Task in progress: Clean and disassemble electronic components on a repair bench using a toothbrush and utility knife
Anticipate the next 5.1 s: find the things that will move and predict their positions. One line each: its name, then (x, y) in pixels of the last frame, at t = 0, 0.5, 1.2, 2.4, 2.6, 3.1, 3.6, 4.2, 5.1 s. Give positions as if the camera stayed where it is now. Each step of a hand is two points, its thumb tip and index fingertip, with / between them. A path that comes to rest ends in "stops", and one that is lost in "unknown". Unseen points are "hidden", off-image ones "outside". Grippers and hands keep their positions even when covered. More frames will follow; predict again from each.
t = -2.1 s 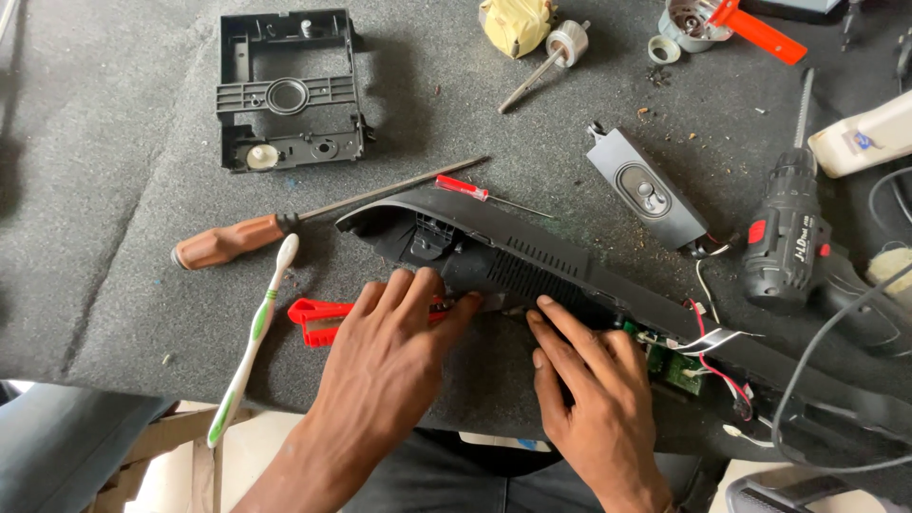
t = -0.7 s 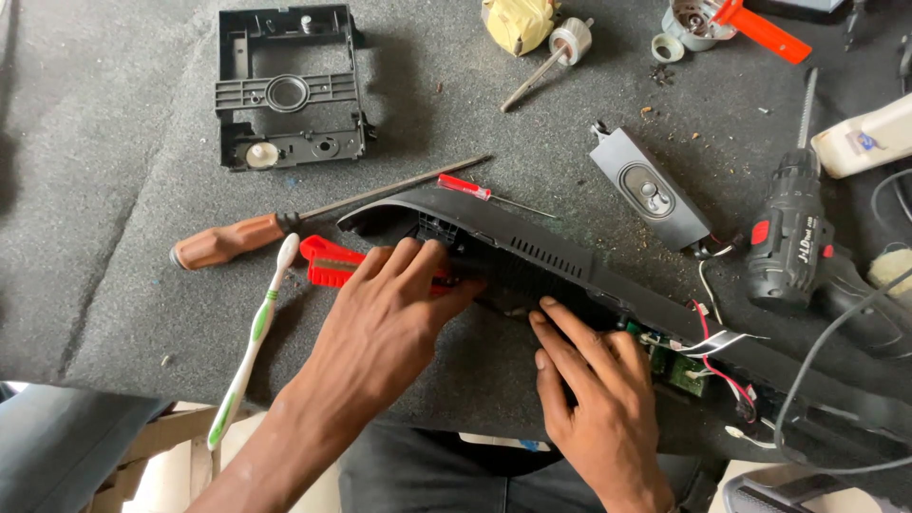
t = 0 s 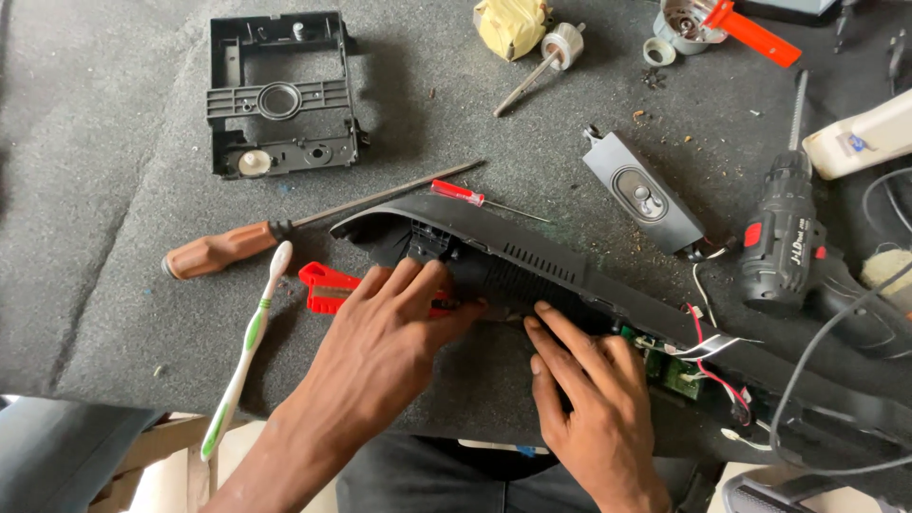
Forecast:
red utility knife: (399, 298) (394, 301) (390, 304) (390, 357) (404, 361) (399, 362) (408, 364) (389, 365) (388, 356)
left hand: (437, 336)/(482, 315) (438, 330)/(475, 311) (426, 332)/(481, 293) (449, 359)/(458, 304) (466, 364)/(476, 309) (462, 363)/(469, 307) (466, 366)/(480, 313) (450, 358)/(459, 300) (444, 363)/(458, 300)

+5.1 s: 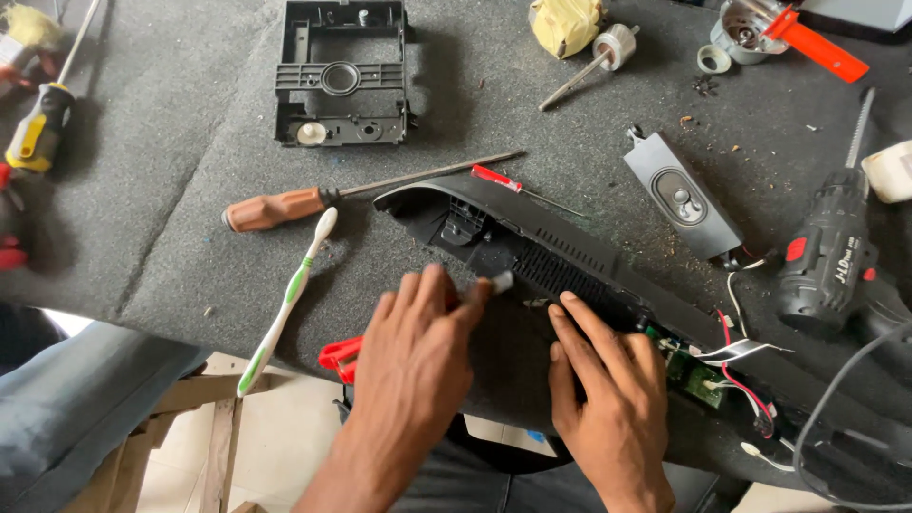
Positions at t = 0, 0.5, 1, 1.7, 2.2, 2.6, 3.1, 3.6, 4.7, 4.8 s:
red utility knife: (415, 323) (415, 317) (409, 311) (404, 304) (400, 293) (410, 297) (409, 288) (410, 290) (412, 291) (411, 281)
left hand: (467, 337)/(487, 279) (469, 339)/(489, 276) (457, 321)/(482, 268) (456, 318)/(480, 263) (450, 300)/(481, 259) (462, 304)/(491, 267) (456, 300)/(488, 265) (463, 308)/(490, 265) (460, 305)/(493, 262) (464, 294)/(490, 253)

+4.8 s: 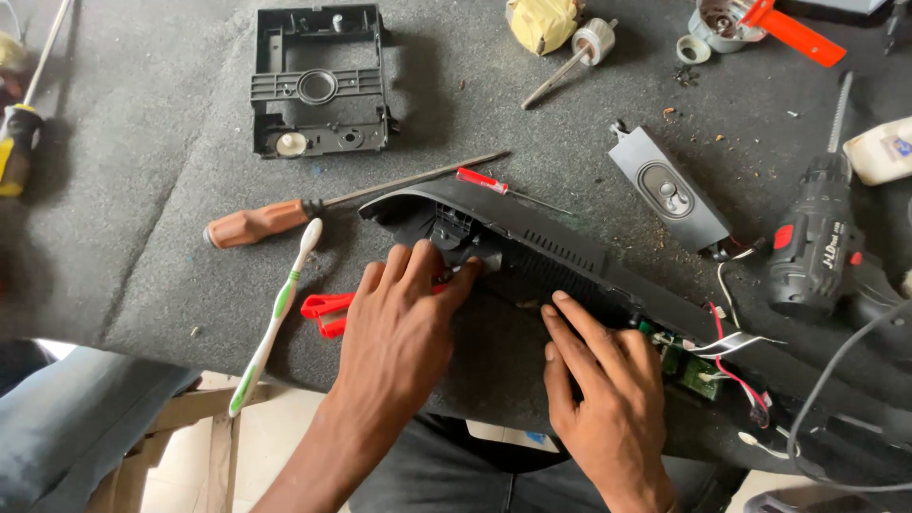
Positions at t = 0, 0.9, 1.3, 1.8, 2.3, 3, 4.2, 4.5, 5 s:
red utility knife: (400, 291) (401, 291) (401, 301) (398, 306) (397, 302) (396, 298) (401, 348) (417, 356) (409, 363)
left hand: (455, 301)/(479, 258) (452, 300)/(480, 259) (450, 312)/(480, 266) (449, 315)/(477, 270) (445, 311)/(476, 270) (449, 305)/(475, 266) (456, 346)/(464, 286) (479, 359)/(489, 300) (469, 363)/(472, 304)

